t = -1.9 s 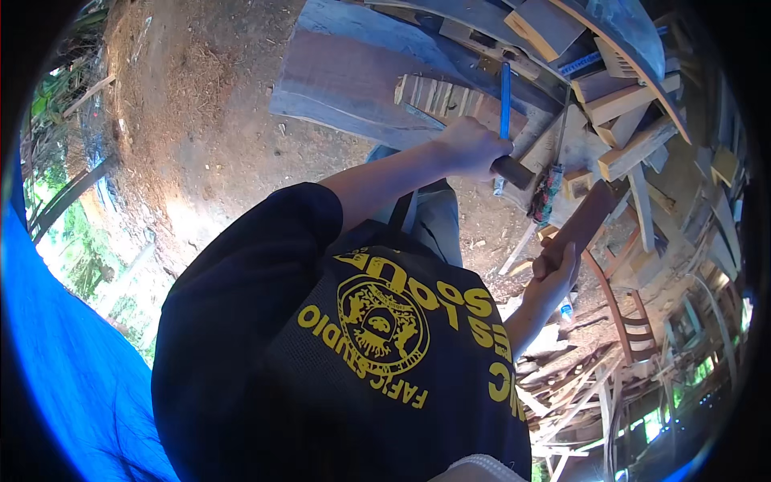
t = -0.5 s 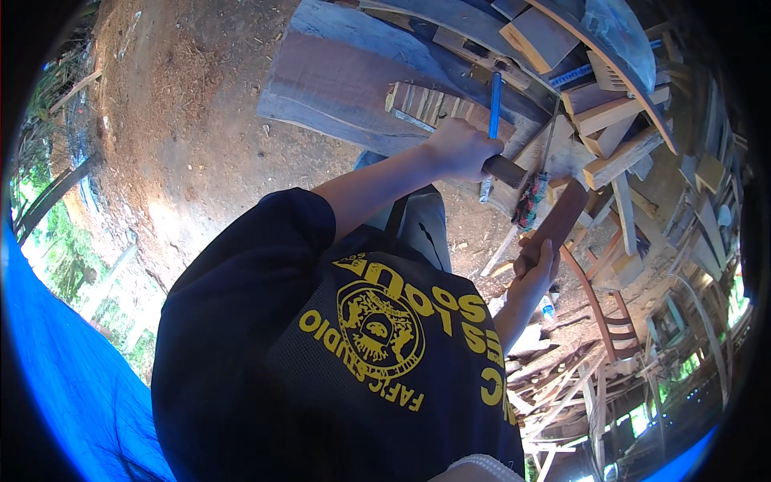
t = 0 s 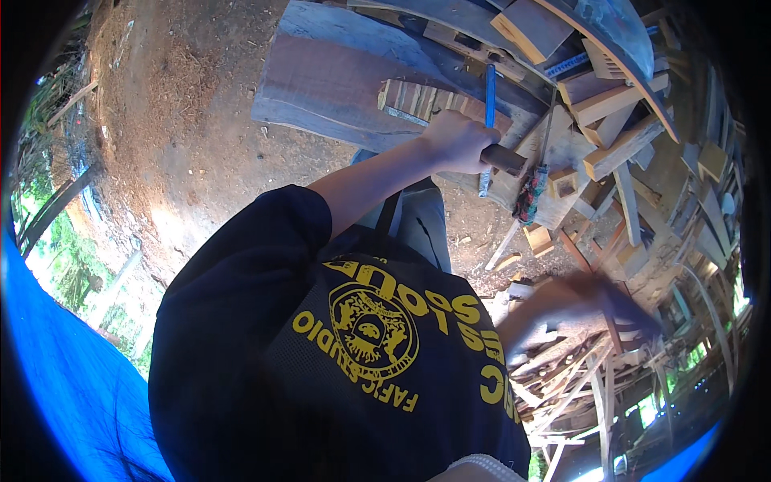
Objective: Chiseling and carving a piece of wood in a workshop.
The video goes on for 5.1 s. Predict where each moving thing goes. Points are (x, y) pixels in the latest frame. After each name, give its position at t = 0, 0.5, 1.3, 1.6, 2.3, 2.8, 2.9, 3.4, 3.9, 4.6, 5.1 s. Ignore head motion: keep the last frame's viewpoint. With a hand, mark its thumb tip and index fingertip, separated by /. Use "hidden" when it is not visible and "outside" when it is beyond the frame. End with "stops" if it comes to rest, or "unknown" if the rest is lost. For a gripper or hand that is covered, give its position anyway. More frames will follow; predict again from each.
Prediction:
chisel with dark wooden handle: (475, 147) (478, 151) (323, 104) (367, 97) (364, 99) (357, 87) (382, 96) (469, 152) (467, 142) (434, 129) (462, 152)
reddish-brown wooden mallet block: (614, 304) (552, 223) (579, 250) (587, 243) (576, 226) (566, 221) (568, 220) (571, 216) (570, 209) (560, 169) (592, 212)
left hand: (484, 158)/(482, 146) (484, 163)/(481, 150) (344, 87)/(333, 83) (376, 114)/(365, 87) (383, 110)/(377, 111) (376, 90)/(360, 83) (400, 103)/(385, 88) (487, 164)/(486, 154) (484, 153)/(483, 139) (452, 136)/(449, 125) (475, 163)/(480, 150)
right hand: (601, 271)/(600, 264) (557, 234)/(550, 226) (572, 265)/(565, 259) (579, 256)/(574, 251) (568, 241)/(562, 238) (561, 235)/(554, 234) (562, 235)/(556, 234) (565, 232)/(559, 234) (561, 228)/(556, 228) (544, 219)/(557, 203) (546, 267)/(555, 205)

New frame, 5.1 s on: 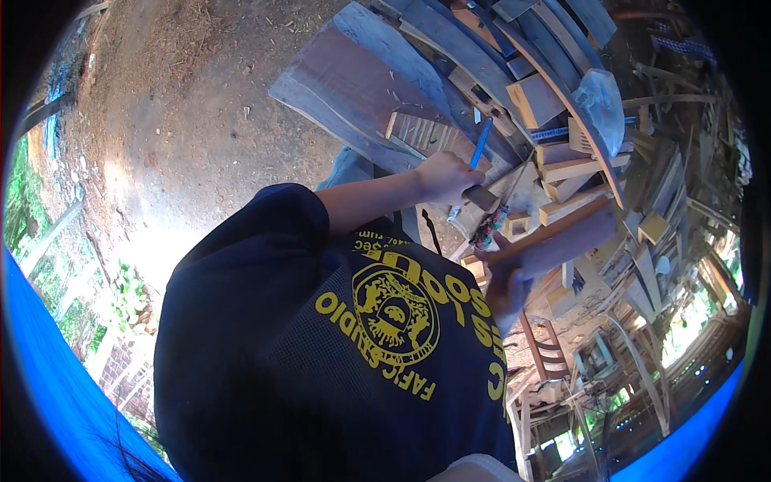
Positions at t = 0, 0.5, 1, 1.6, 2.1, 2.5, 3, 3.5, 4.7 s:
chisel with dark wooden handle: (454, 181) (457, 170) (457, 167) (462, 160) (444, 163) (458, 157) (462, 150) (450, 154) (459, 161)
reddish-brown wooden mallet block: (554, 241) (535, 230) (509, 210) (625, 360) (578, 263) (558, 244) (563, 238) (559, 218) (549, 210)
left hand: (462, 192)/(469, 183) (470, 182)/(473, 173) (469, 179)/(472, 170) (481, 172)/(479, 162) (456, 174)/(458, 164) (472, 169)/(479, 158) (475, 162)/(480, 152) (466, 170)/(470, 159) (471, 179)/(478, 166)
right hand: (520, 272)/(525, 234) (495, 253)/(512, 230) (483, 244)/(494, 226) (616, 369)/(627, 335) (570, 273)/(571, 265) (550, 259)/(547, 252) (528, 227)/(529, 228) (547, 233)/(546, 231) (535, 229)/(535, 228)

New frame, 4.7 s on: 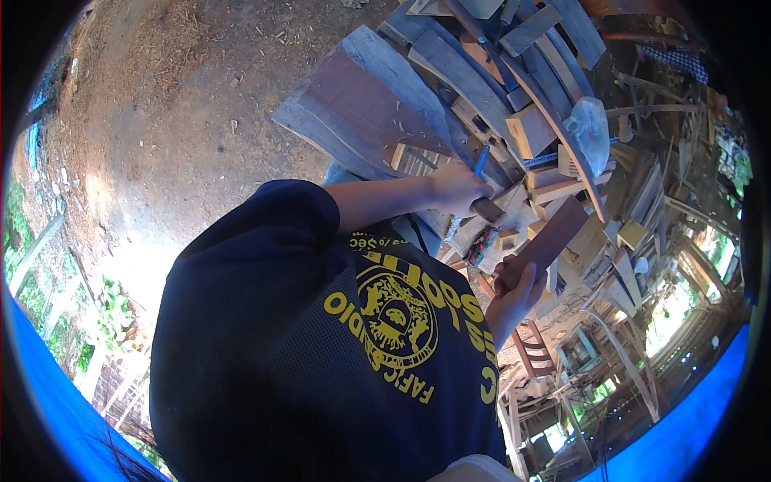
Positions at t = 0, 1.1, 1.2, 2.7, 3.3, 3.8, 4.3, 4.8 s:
chisel with dark wooden handle: (463, 193) (454, 183) (448, 181) (476, 174) stops
reddish-brown wooden mallet block: (546, 243) (497, 228) (489, 228) (553, 246) (579, 259) (570, 247) (617, 281) (550, 215)
left hand: (474, 210)/(480, 198) (468, 197)/(469, 188) (463, 195)/(464, 186) (487, 184)/(488, 174) stops
right hand: (535, 262)/(533, 257) (517, 252)/(521, 255) (502, 249)/(509, 251) (541, 269)/(543, 265) (566, 278)/(572, 270) (560, 267)/(561, 260) (594, 300)/(601, 287) (543, 235)/(548, 231)

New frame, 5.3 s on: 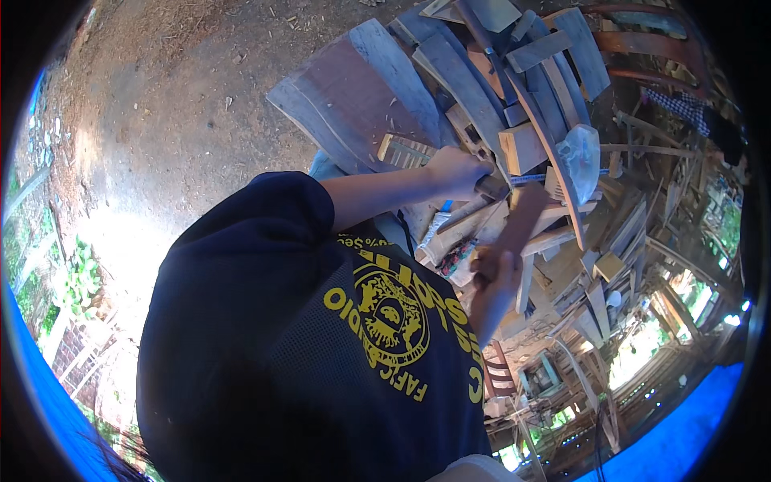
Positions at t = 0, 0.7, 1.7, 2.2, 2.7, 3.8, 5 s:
chisel with dark wooden handle: (466, 176) (464, 177) (462, 193) (465, 193) (469, 185) (431, 166) (446, 215)
reddish-brown wooden mallet block: (514, 233) (579, 301) (506, 233) (522, 238) (533, 240) (485, 224) (467, 240)
left hand: (475, 191)/(482, 177) (469, 190)/(475, 179) (463, 207)/(472, 195) (470, 204)/(475, 194) (479, 196)/(483, 185) (451, 179)/(449, 170) (393, 132)/(385, 122)
right hand: (511, 250)/(511, 245) (558, 298)/(562, 285) (494, 253)/(493, 253) (509, 257)/(508, 254) (520, 259)/(516, 256) (469, 252)/(473, 249) (458, 258)/(453, 253)

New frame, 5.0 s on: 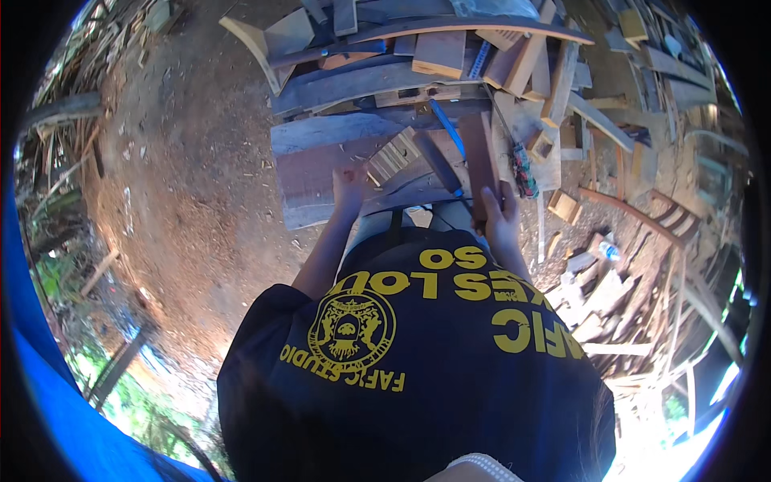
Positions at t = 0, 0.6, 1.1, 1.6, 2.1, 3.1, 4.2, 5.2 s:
chisel with dark wooden handle: (443, 170) (491, 192) (483, 191) (480, 186) (499, 160) (491, 115) (461, 137) (459, 132)
reddish-brown wooden mallet block: (481, 165) (524, 196) (516, 195) (513, 187) (530, 160) (526, 97) (547, 131) (585, 110)
grooved wooden workpiece: (393, 157) (393, 157) (393, 157) (393, 157) (397, 159) (415, 159) stops
left hand: (364, 162)/(357, 161) (354, 169)/(355, 165) (356, 172)/(354, 167) (354, 166)/(351, 164) (415, 173)/(393, 176) (504, 135)/(485, 110) (474, 137)/(467, 122) (473, 130)/(464, 115)
right hand: (488, 187)/(486, 186) (522, 215)/(523, 216) (516, 216)/(515, 219) (512, 210)/(513, 212) (531, 182)/(532, 183) (541, 128)/(531, 117) (556, 140)/(549, 137) (588, 137)/(584, 123)

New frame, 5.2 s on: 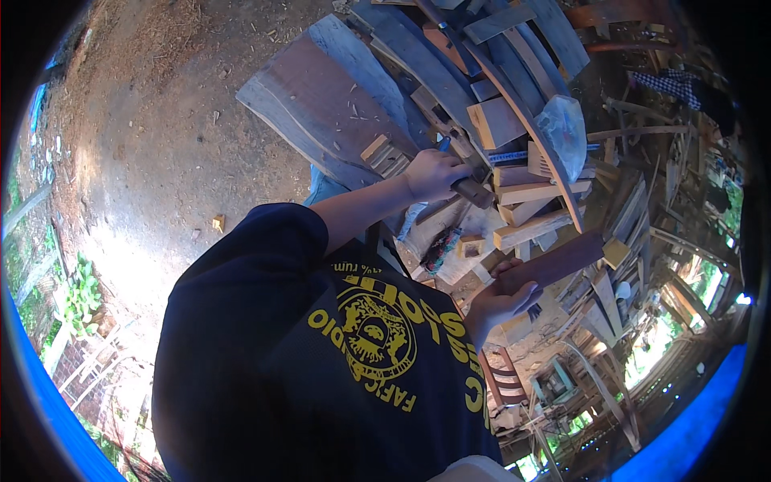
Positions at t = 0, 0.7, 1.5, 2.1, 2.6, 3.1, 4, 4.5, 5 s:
chisel with dark wooden handle: (448, 180) (426, 156) (438, 183) (439, 183) (441, 183) (425, 165) (439, 187) (437, 186) (421, 184)
reddish-brown wooden mallet block: (551, 265) (472, 208) (498, 225) (495, 225) (495, 224) (465, 208) (522, 235) (548, 251) (495, 221)
left hand: (457, 189)/(467, 175) (441, 172)/(446, 157) (448, 193)/(458, 181) (450, 194)/(458, 181) (452, 193)/(459, 181) (439, 177)/(442, 165) (450, 197)/(455, 183) (451, 194)/(454, 184) (432, 197)/(439, 183)
right hand: (535, 282)/(538, 270) (454, 240)/(477, 231) (480, 257)/(490, 253) (477, 258)/(485, 253) (475, 264)/(482, 258) (452, 229)/(481, 222) (504, 260)/(511, 254) (517, 272)/(533, 264) (476, 245)/(492, 242)

